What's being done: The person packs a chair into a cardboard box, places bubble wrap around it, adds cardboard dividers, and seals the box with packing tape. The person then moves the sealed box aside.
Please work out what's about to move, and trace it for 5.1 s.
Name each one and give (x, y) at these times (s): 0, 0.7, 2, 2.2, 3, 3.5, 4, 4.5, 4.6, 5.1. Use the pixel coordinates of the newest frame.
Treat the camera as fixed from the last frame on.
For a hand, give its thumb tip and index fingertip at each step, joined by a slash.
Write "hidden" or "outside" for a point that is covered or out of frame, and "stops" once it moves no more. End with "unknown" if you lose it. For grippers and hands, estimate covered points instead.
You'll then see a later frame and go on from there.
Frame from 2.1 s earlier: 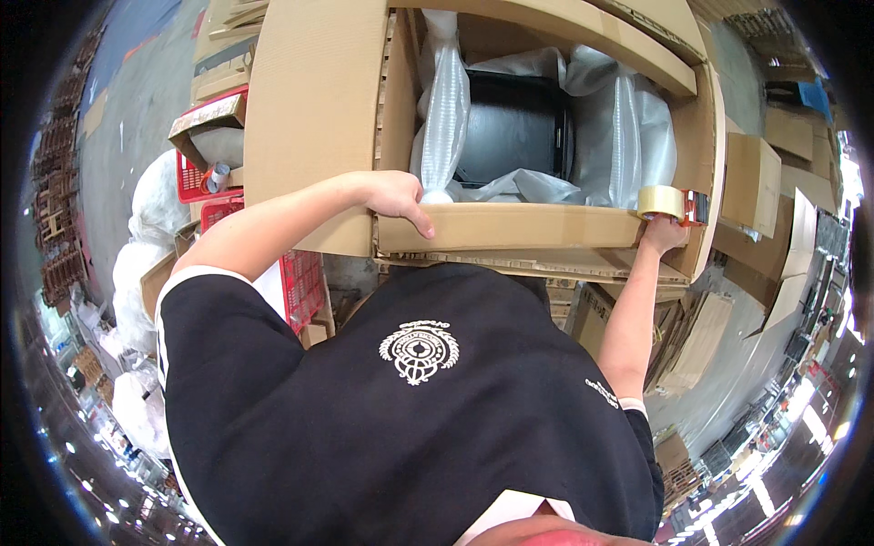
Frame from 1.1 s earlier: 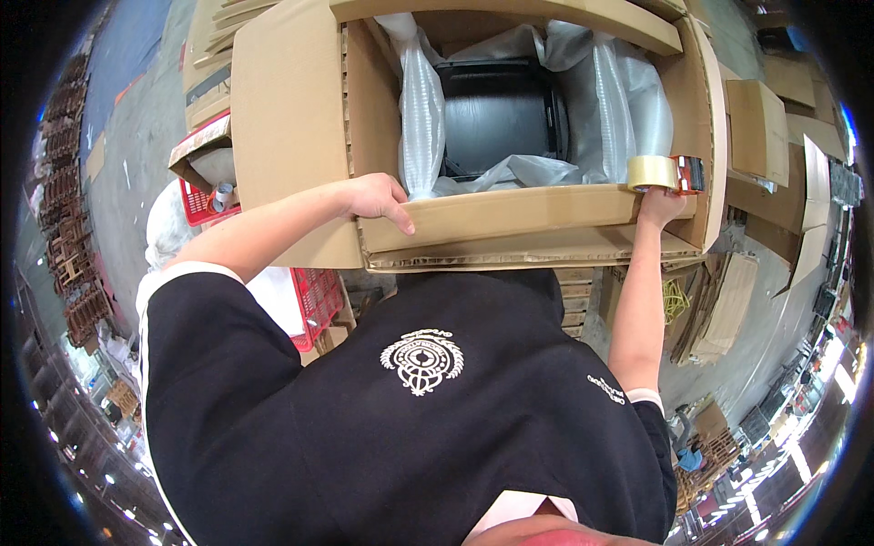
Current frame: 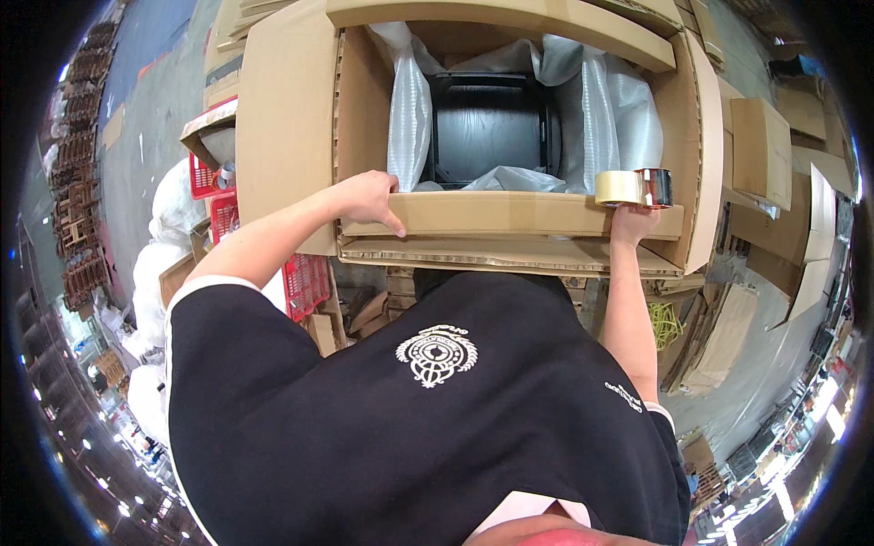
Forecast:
orange tape dispenser: (632, 188) (624, 182) (378, 4) (370, 13) (367, 31) (422, 26) (706, 167) (679, 152) stops
large open cardboard box: (498, 136) (498, 136) (498, 136) (498, 136) (498, 136) (485, 109) (518, 126) stops
long cardboard divider: (508, 214) (508, 214) (520, 243) stops
long cardboard divider: (512, 12) (512, 12) (496, 13) (494, 11) (512, 23) (524, 37) stops
left hand: (397, 236)/(388, 197) (441, 115)/(410, 80) (435, 19)/(418, 7) (443, 26)/(404, 8) (449, 43)/(424, 30) (345, 155)/(307, 141) (346, 155)/(333, 153) stops
right hand: (631, 184)/(636, 177) (619, 174)/(624, 160) (358, 15)/(356, 8) (349, 20)/(342, 2) (354, 18)/(348, 2) (406, 16)/(393, 8) (706, 157)/(711, 142) (688, 161)/(704, 124) (688, 158)/(698, 123) (690, 156)/(685, 132)

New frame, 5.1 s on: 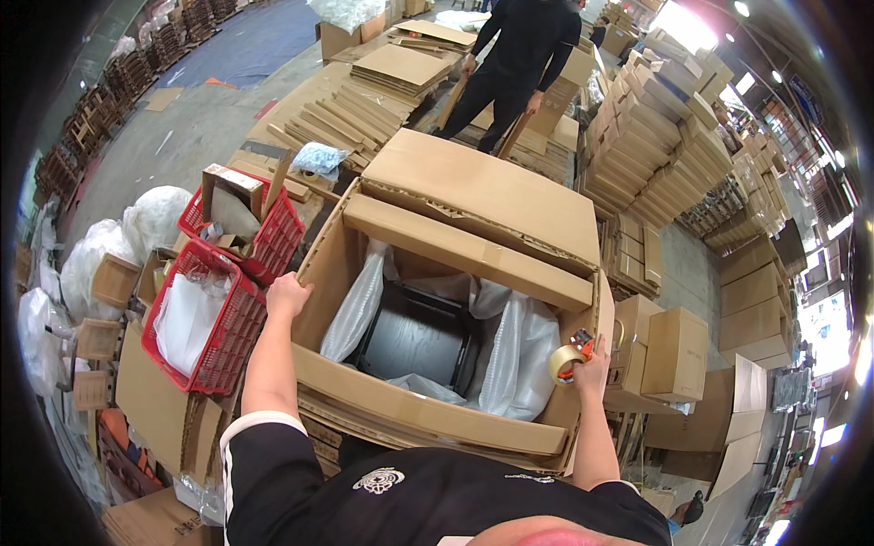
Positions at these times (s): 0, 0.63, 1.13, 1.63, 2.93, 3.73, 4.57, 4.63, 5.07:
orange tape dispenser: (571, 356) (579, 360) (488, 426) (438, 461) (401, 520) (445, 225) (483, 247) (490, 236) (478, 88)
large open cardboard box: (444, 324) (434, 327) (387, 316) (413, 313) (449, 315) (489, 212) (392, 155) stops
left hand: (311, 287)/(298, 282) (313, 293)/(304, 285) (314, 304)/(315, 290) (305, 389)/(322, 374) (405, 233)/(414, 234) (430, 213)/(434, 212) (385, 148)/(378, 154) (393, 137)/(386, 142) (441, 65)/(444, 75)
right hand: (578, 365)/(578, 345) (586, 369)/(599, 342) (489, 424)/(495, 413) (447, 450)/(467, 447) (419, 515)/(428, 517) (448, 224)/(451, 229) (460, 248)/(462, 254) (472, 237)/(474, 242) (476, 87)/(479, 90)

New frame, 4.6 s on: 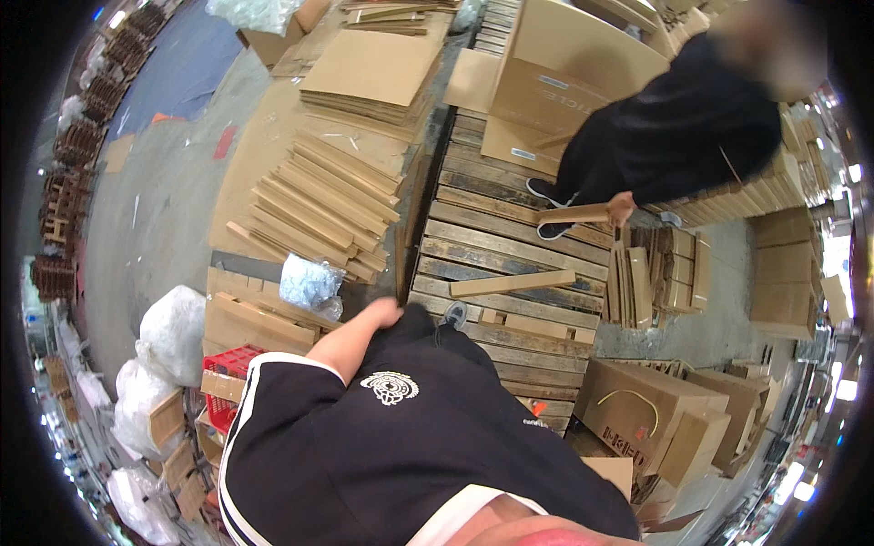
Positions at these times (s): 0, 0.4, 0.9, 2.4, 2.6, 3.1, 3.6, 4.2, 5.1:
orange tape dispenser: (537, 408) (517, 187) (450, 43) (351, 68) (354, 63) (363, 56) (379, 52) (472, 185) (478, 187)
single cardboard strip: hidden hidden hidden (408, 35) (407, 29) (391, 26) (375, 61) (367, 136) hidden
bundle of cardboard strips: hidden hidden hidden hidden hidden (350, 166) (350, 166) (350, 166) (382, 153)
left hand: (402, 314)/(393, 313) (445, 156)/(452, 164) (433, 33)/(452, 45) (338, 57)/(345, 75) (342, 53)/(348, 74) (361, 50)/(361, 62) (383, 45)/(374, 60) (468, 183)/(470, 191) (472, 188)/(477, 191)
right hand: (517, 414)/(520, 414) (515, 191)/(518, 188) (453, 41)/(460, 44) (414, 36)/(418, 37) (415, 31)/(421, 33) (415, 39)/(422, 39) (401, 81)/(409, 74) (381, 148)/(387, 145) (381, 155)/(387, 147)

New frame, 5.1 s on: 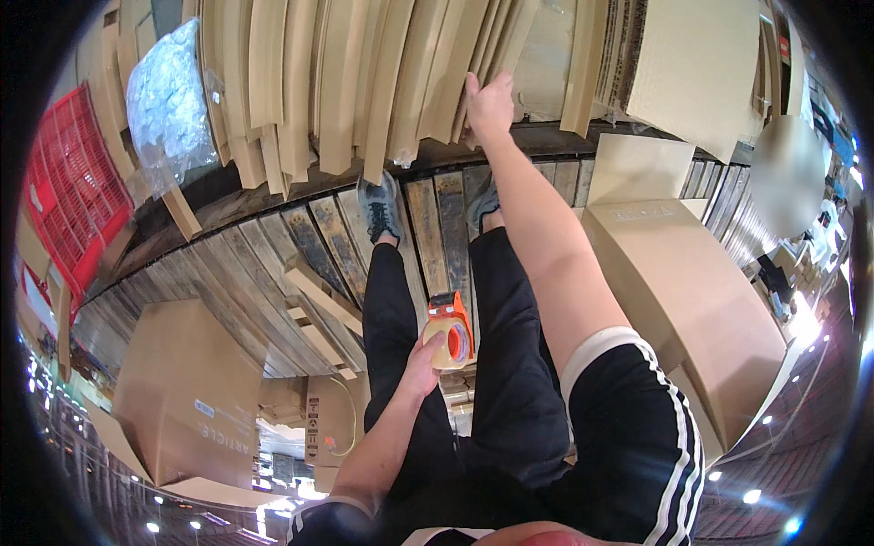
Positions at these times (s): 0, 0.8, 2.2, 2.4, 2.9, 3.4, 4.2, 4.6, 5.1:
orange tape dispenser: (448, 334) (399, 297) (669, 497) (666, 498) (658, 510) (672, 492) (670, 503) (664, 506) (670, 501)
bundle of cardboard strips: (489, 55) (581, 323) (682, 451) (699, 438) (694, 436) (683, 432) (683, 439) (694, 436) (700, 434)
left hand: (441, 333)/(444, 318) (406, 269)/(421, 266) (691, 498)/(676, 484) (687, 500)/(672, 486) (678, 512)/(658, 500) (696, 491)/(674, 481) (694, 501)/(672, 491) (690, 503)/(667, 494) (698, 496)/(675, 492)
right hand: (477, 76)/(500, 79) (581, 455)/(588, 431) outside/(631, 537) outside/(636, 531) outside/(643, 523) outside/(655, 514) outside/(647, 520) outside/(644, 523) outside/(649, 527)

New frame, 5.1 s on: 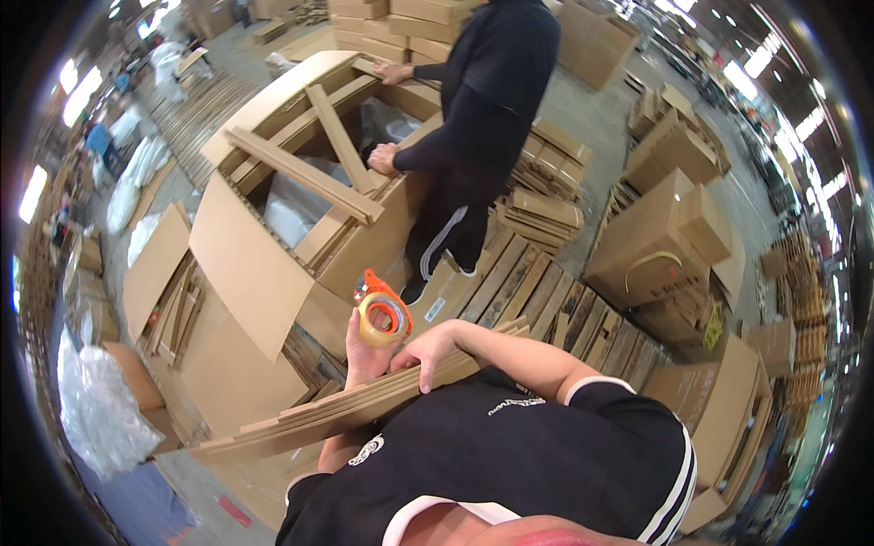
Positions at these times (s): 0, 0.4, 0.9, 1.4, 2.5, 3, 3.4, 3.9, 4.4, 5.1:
orange tape dispenser: (381, 310) (388, 310) (404, 308) (488, 316) (618, 369) (589, 346) (577, 371) (659, 451) (661, 514) (727, 491)
bundle of cardboard strips: (358, 404) (359, 399) (370, 399) (427, 405) (541, 404) (527, 366) (532, 362) (700, 443) outside (747, 545)
left hand: (350, 311)/(376, 298) (354, 305)/(381, 296) (373, 301)/(402, 294) (464, 305)/(490, 305) (618, 350)/(626, 356) (590, 326)/(594, 339) (586, 347)/(586, 362) (664, 434)/(655, 447) (673, 508)/(662, 514) (733, 482)/(727, 488)
right hand: (426, 396)/(398, 385) (422, 399)/(395, 385) (434, 401)/(406, 382) (501, 416)/(468, 390) (589, 448)/(575, 413) (548, 427)/(542, 383) (524, 424)/(534, 395) (623, 520)/(635, 490) outside (736, 545)/(738, 545)

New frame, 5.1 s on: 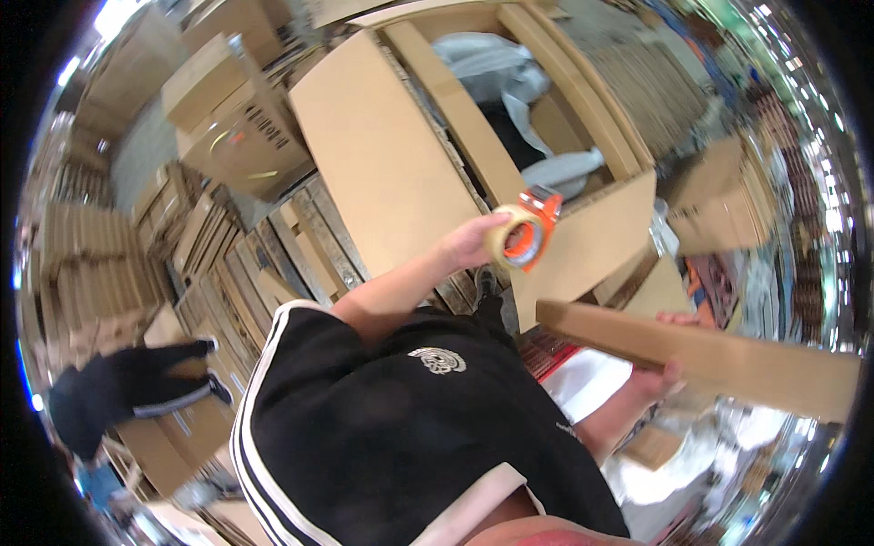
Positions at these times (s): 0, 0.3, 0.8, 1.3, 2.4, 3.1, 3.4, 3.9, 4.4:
orange tape dispenser: (524, 229) (415, 211) (435, 270) (424, 246) (357, 114) (449, 69) (447, 61) (438, 60) (438, 59)
bundle of cardboard strips: (710, 358) (665, 106) (571, 40) (609, 95) (542, 122) (535, 109) stops
cardboard strip: hidden hidden hidden hidden hidden (574, 159) (592, 150) (618, 167) (618, 167)
left hand: (506, 212)/(527, 216) (389, 217)/(408, 198) (414, 280)/(427, 262) (414, 240)/(423, 234) (332, 104)/(362, 106) (441, 44)/(462, 71) (444, 34)/(466, 69) (435, 32)/(457, 66) (437, 31)/(458, 64)
right hand: (673, 358)/(702, 315) (645, 110)/(659, 78) (521, 101)/(549, 65) (604, 83)/(612, 85) (553, 120)/(552, 127) (572, 174)/(581, 188) (568, 172)/(597, 164) (560, 142)/(600, 136) (605, 171)/(642, 194)

